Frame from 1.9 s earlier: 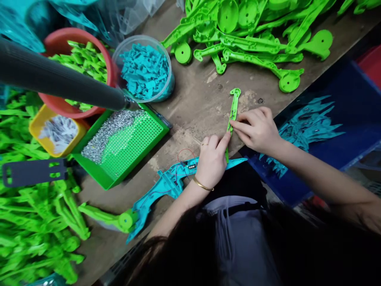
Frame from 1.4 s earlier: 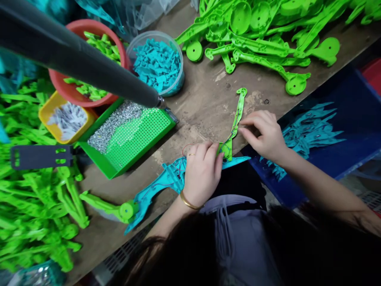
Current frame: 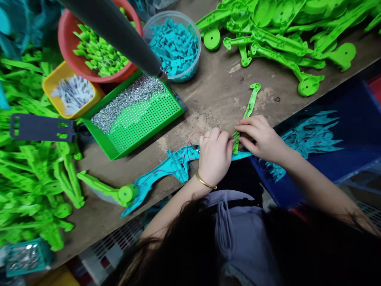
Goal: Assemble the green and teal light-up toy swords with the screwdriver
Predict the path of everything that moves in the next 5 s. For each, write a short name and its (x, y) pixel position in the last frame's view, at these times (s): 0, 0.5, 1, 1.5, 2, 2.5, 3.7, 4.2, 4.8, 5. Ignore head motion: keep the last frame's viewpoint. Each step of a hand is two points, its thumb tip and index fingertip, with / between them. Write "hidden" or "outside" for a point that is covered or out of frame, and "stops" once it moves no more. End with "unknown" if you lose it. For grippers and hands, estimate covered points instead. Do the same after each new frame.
teal toy body with wires: (178, 164) (178, 164) (177, 164) (176, 164) (174, 165) (168, 166) (161, 164) (152, 170) (150, 171) (142, 171)
green limb shell, inner half: (246, 116) (247, 116) (246, 117) (245, 117) (246, 115) (245, 117) (235, 120) (218, 123) stops
left hand: (232, 141)/(230, 142) (237, 139)/(235, 139) (218, 151)/(221, 147) (207, 154)/(214, 148) (211, 152)/(213, 149) (202, 148)/(210, 148) (193, 153)/(200, 153) (186, 164)/(192, 154) (181, 162)/(190, 153) (176, 166)/(186, 150)
right hand: (241, 138)/(233, 131) (243, 137)/(234, 132) (240, 136)/(235, 134) (238, 136)/(237, 138) (222, 153)/(222, 144) (216, 156)/(214, 147) (206, 165)/(204, 149) (217, 86)/(217, 84) outside outside

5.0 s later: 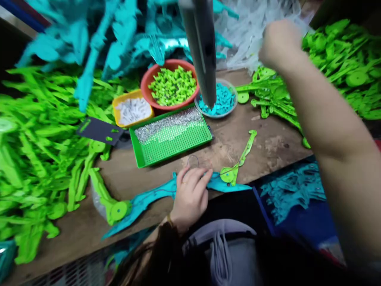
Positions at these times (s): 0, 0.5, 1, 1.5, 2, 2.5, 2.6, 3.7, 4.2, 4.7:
green limb shell, inner half: (243, 157) (244, 159) (242, 159) (243, 158) (245, 163) (243, 165) (244, 164) (243, 166) (244, 163) (247, 165)
translucent plastic blade insert: hidden (272, 150) (250, 160) (248, 161) (249, 164) stops
green limb shell with disc: hidden hidden hidden hidden hidden hidden hidden (360, 57) outside outside
left hand: (202, 188)/(214, 176) (243, 193)/(233, 174) (245, 194)/(231, 170) (243, 193)/(239, 175) (241, 195)/(237, 178) (239, 194)/(237, 178) (238, 194)/(237, 178) (235, 191)/(236, 178) (236, 193)/(238, 177) (240, 197)/(238, 179)
right hand: (252, 50)/(259, 50) (266, 155)/(267, 149) (243, 168)/(249, 163) (254, 138)/(256, 134) (256, 141)/(259, 137) (286, 113)/(288, 108) (285, 115)/(284, 110) (348, 66)/(350, 56) outside outside

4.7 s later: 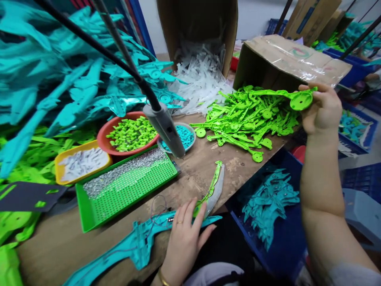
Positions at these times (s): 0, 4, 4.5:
teal toy body with wires: (139, 242) (149, 228) (146, 230)
left hand: (210, 223)/(206, 205) (181, 225)/(186, 217) (180, 225)/(186, 218)
right hand: (311, 97)/(305, 82) (277, 139)/(279, 140) (283, 127)/(284, 125)

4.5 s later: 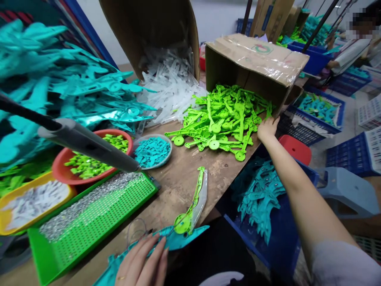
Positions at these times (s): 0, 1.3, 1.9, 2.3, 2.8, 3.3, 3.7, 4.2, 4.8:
teal toy body with wires: (119, 266) (118, 265) outside outside outside (112, 284) stops
green limb shell, inner half: (196, 199) (196, 199) (194, 200) (199, 187) (198, 196) (201, 191) stops
green limb cover with disc: hidden (248, 112) (199, 206) (191, 199) (208, 167) (208, 165) (205, 163) (207, 168) (211, 179)
left hand: (161, 249)/(166, 240) (161, 243)/(169, 233) (182, 250)/(187, 239) (178, 247)/(171, 234) (190, 246)/(186, 230) (197, 239)/(192, 222) (197, 238)/(191, 221) (197, 236)/(191, 221) (202, 234)/(196, 216)
right hand: (260, 122)/(261, 119) (243, 132)/(247, 122) (199, 267)/(176, 240) (185, 242)/(177, 217) (200, 178)/(204, 161) (207, 171)/(211, 169) (204, 170)/(208, 164) (199, 181)/(204, 165) (207, 190)/(207, 172)

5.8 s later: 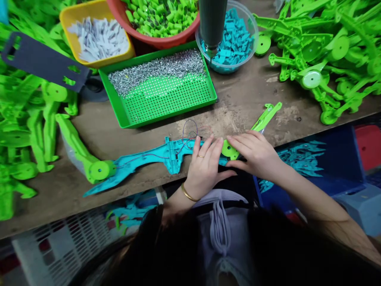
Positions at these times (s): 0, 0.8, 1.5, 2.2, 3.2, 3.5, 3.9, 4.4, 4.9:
teal toy body with wires: (171, 154) (171, 154) (172, 154) (172, 155) (170, 152) (167, 147) (165, 144) (164, 141) (162, 141)
green limb shell, inner half: (258, 124) (255, 130) (256, 130) (253, 133) (267, 129) (267, 128) (267, 128) (267, 128) (271, 130)
translucent plastic blade insert: (258, 136) (258, 136) (258, 136) (257, 138) (273, 134) (271, 133) (265, 135) (272, 131) (271, 134)
green limb cover with disc: (255, 131) (252, 131) (254, 130) (252, 132) (268, 126) (267, 125) (266, 125) (267, 125) (271, 127)
left hand: (237, 171)/(225, 140) (235, 167)/(224, 137) (234, 167)/(223, 136) (235, 168)/(242, 154) (270, 139)/(261, 145) (267, 136)/(261, 143) (256, 143)/(249, 142) (247, 146)/(238, 143) (241, 146)/(239, 146)
right hand: (228, 165)/(225, 141) (230, 166)/(226, 141) (231, 167)/(227, 141) (270, 110)/(268, 97) (286, 114)/(278, 107) (273, 121)/(267, 118) (266, 120)/(266, 117) (250, 137)/(252, 131) (244, 144)/(245, 132)

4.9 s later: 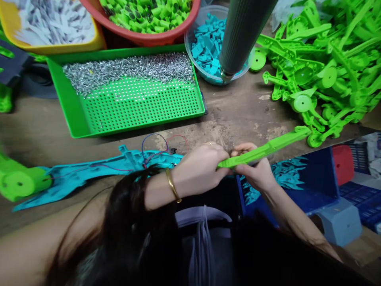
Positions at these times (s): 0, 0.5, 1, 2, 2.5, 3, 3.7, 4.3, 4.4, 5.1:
teal toy body with wires: (131, 160) (126, 161) (127, 154) (150, 176) (149, 178) (126, 191) (135, 184) (144, 177) stops
green limb shell, inner half: (262, 153) (259, 154) (255, 144) (242, 156) (245, 153) stops
translucent plastic blade insert: (262, 159) (261, 159) (260, 152) (245, 162) (250, 158) stops
green limb cover with disc: (262, 150) (258, 152) (254, 142) (241, 154) (245, 150) stops
left hand: (230, 169)/(227, 168) (222, 174)/(214, 167) (230, 174)/(220, 167) unknown
right hand: (232, 169)/(235, 154) (228, 171)/(231, 159) (217, 184)/(215, 170) (259, 122)/(262, 121) (179, 160)/(184, 154) (159, 178)/(153, 166) (161, 174)/(155, 172) (163, 164)/(164, 163) (163, 164)/(166, 163) (159, 167)/(162, 159)

